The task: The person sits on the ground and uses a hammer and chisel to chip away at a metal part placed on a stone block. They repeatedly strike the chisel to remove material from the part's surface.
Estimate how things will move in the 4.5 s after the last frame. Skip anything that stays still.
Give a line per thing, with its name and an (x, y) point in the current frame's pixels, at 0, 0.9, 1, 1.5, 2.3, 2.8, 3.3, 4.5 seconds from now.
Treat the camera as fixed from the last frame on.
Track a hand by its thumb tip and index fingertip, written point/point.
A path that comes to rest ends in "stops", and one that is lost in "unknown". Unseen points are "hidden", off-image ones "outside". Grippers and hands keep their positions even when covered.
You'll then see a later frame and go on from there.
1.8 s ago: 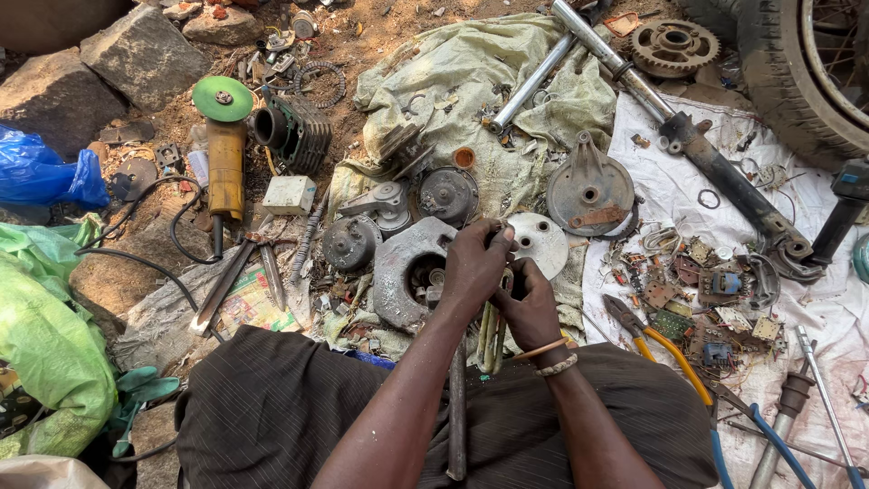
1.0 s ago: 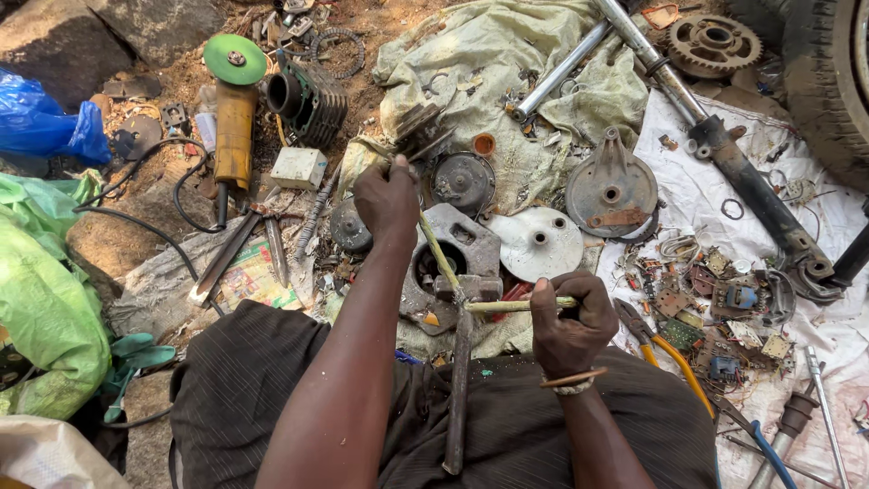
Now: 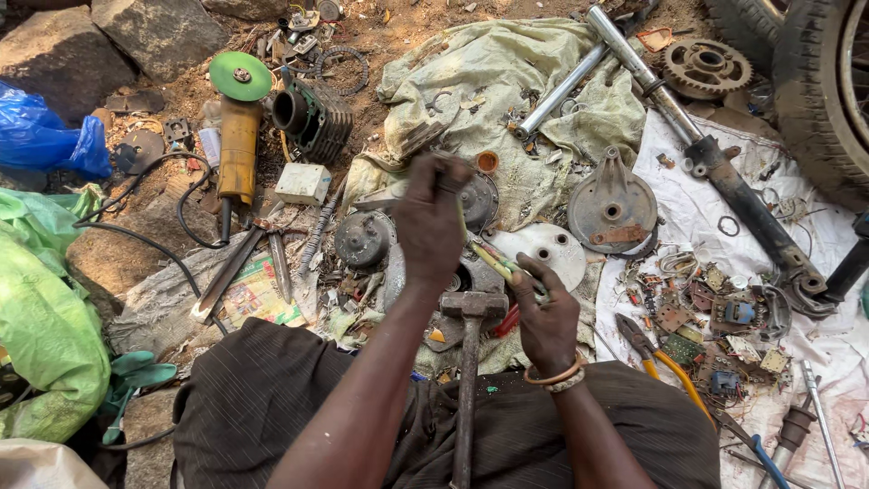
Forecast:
straight greenish metal rod: (459, 217) (430, 205) (433, 216) (408, 221) (536, 289) (480, 251) (445, 291) (390, 242)
folded greenish metal rod: (509, 272) (546, 253) (552, 261) (536, 252) (574, 252) (553, 248) (584, 273) (507, 199)
left hand: (457, 177)/(462, 178) (370, 176)/(385, 177) (387, 190)/(401, 196) (346, 207)/(363, 205) (519, 340)/(509, 320) (437, 290)/(436, 286) (421, 338)/(438, 337) (368, 262)/(369, 262)
right hand: (510, 280)/(516, 263) (563, 287)/(569, 268) (556, 280)/(562, 261) (554, 275)/(557, 258) (543, 270)/(528, 273) (546, 270)/(534, 288) (576, 271)/(573, 265) (472, 341)/(501, 327)

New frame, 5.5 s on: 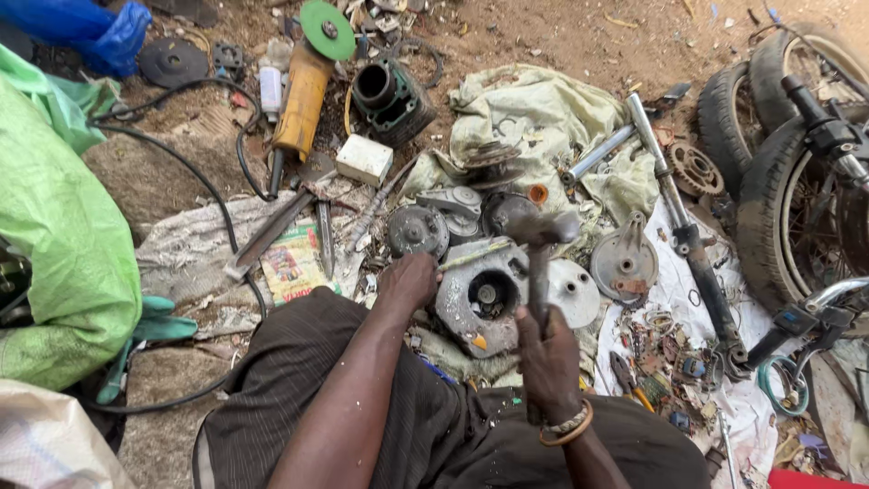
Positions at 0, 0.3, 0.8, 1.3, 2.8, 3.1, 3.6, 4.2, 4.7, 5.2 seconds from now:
small sledgehammer with metal handle: (539, 269) (550, 288) (613, 291) (605, 290) (519, 270) (573, 295) (577, 294) (564, 291) (497, 266) (512, 264)
straight greenish metal rod: (468, 255) (469, 262) (469, 262) (468, 258) (466, 267) (474, 268) (472, 264) (468, 255) (457, 269) (456, 267)
right hand: (528, 313)/(526, 329) (532, 303)/(533, 309) (568, 300)/(569, 303) (554, 317)/(554, 324) (513, 319)/(509, 336) (529, 304)/(522, 313) (545, 309)/(539, 313) (545, 339)/(545, 363) (494, 299)/(497, 322) (513, 300)/(520, 323)

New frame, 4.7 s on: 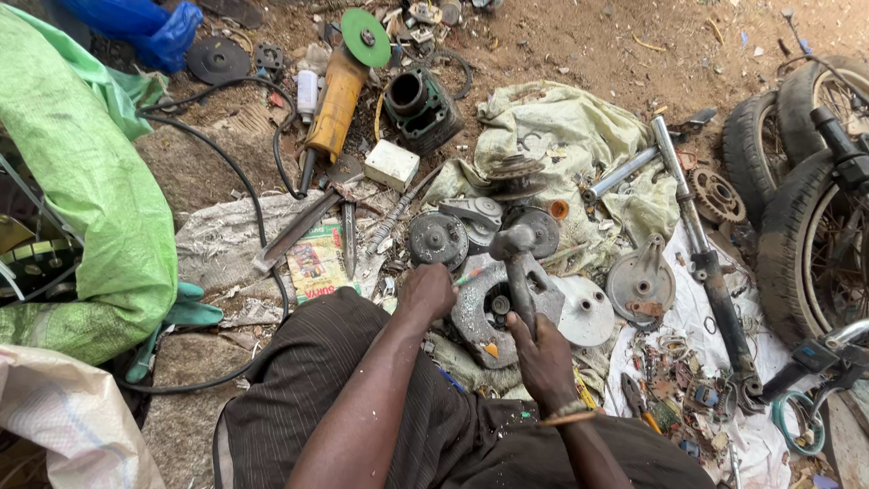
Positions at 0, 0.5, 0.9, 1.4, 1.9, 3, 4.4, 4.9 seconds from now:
small sledgehammer with metal handle: (517, 276) (532, 275) (531, 269) (543, 274) (590, 287) (532, 408) (524, 388) (524, 388)
straight greenish metal rod: (472, 276) (472, 273) (472, 265) (475, 265) (457, 270) (498, 304) (506, 295) (562, 254)
left hand: (449, 280)/(444, 284) (443, 278)/(442, 285) (448, 282)/(441, 288) (452, 284)/(444, 290) (458, 289)/(449, 301) (464, 307)/(454, 313) (512, 290)/(496, 284) (356, 176)/(365, 181)
right hand: (511, 308)/(511, 331) (529, 310)/(533, 333) (523, 306)/(529, 328) (535, 301)/(538, 323) (570, 327)/(562, 352) (530, 430)/(516, 457) (520, 294)/(522, 277) (541, 251)/(543, 248)

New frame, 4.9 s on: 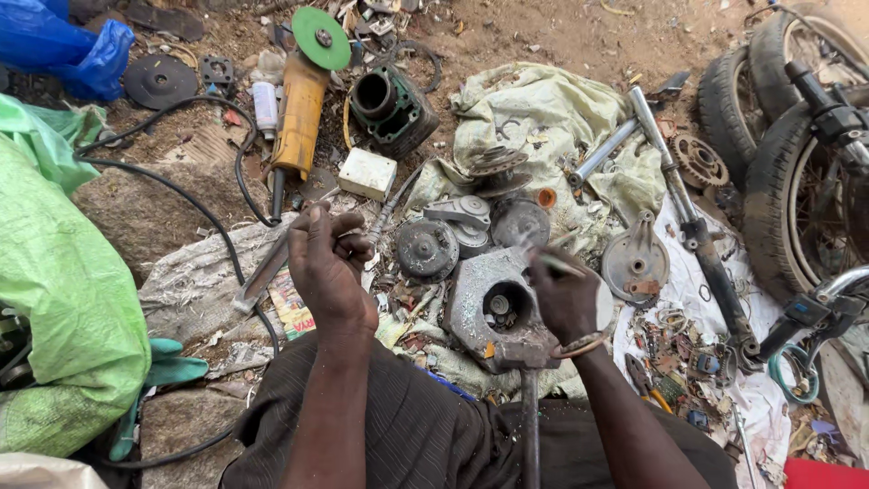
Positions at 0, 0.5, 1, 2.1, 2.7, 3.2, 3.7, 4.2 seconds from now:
left hand: (317, 217)/(329, 218) (287, 225)/(317, 213) (287, 228)/(319, 219) (280, 216)/(310, 206) (278, 223)/(309, 214) (396, 263)/(400, 256) (401, 296)/(394, 294) (419, 254)/(424, 246)
right hand: (532, 262)/(533, 258) (539, 263)/(540, 256) (544, 258)/(544, 253) (534, 255)/(533, 250) (532, 267)/(528, 265) (534, 266)/(531, 263) (547, 272)/(547, 268) (550, 274)/(549, 270)

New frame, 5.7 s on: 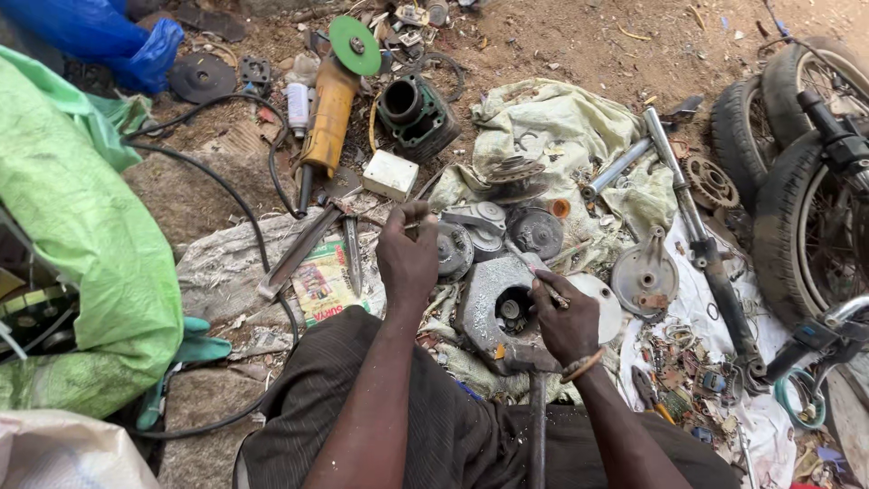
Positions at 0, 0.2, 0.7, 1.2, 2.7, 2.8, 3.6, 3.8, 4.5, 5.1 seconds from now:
small sledgehammer with metal handle: (538, 403) (538, 403) (538, 403) (538, 403) (569, 422) (579, 429) (632, 326) (587, 309) (701, 295) (684, 281)
straight greenish metal rod: (538, 274) (550, 283) (513, 284) (519, 267) (510, 306) (509, 302) (499, 280) (492, 283) (491, 273) (494, 266)
left hand: (432, 219)/(429, 212) (495, 250)/(491, 251) (506, 255)/(515, 239) (520, 272)/(525, 271) (469, 296)/(453, 301) (472, 294)/(455, 302) (457, 288)/(447, 300) (448, 280)/(443, 293) (440, 291)/(436, 300) (439, 283)/(436, 295)
right hand: (537, 286)/(539, 273) (556, 309)/(554, 286) (533, 348)/(524, 332) (526, 329)/(514, 317) (523, 415)/(524, 419) (534, 418)/(532, 419) (573, 304)/(594, 287) (549, 319)/(559, 307) (636, 316)/(629, 330) (636, 312)/(625, 329)

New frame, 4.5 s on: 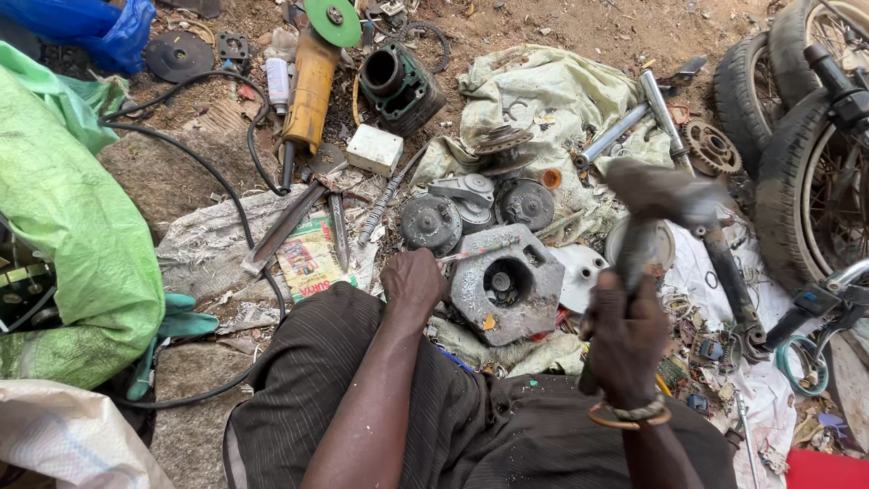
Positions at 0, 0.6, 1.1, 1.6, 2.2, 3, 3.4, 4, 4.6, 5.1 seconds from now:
small sledgehammer with metal handle: (638, 244) (631, 227) (553, 269) (533, 258) (526, 254) (608, 221) (521, 254) (514, 249) (517, 267) (535, 255)
left hand: (425, 270)/(422, 279) (424, 262)/(422, 274) (426, 260)/(423, 273) (433, 265)/(426, 279) (430, 265)/(429, 278) (442, 262)/(433, 277) (436, 262)/(431, 277) (440, 257)/(443, 259) (443, 271)/(443, 276) (439, 272)/(440, 280)
right hand: (604, 281)/(598, 296) (606, 280)/(597, 297) (536, 303)/(540, 326) (519, 305)/(526, 317) (517, 304)/(520, 313) (579, 288)/(588, 300) (511, 307)/(518, 311) (509, 311)/(523, 316) (512, 317)/(519, 320) (528, 296)/(530, 300)

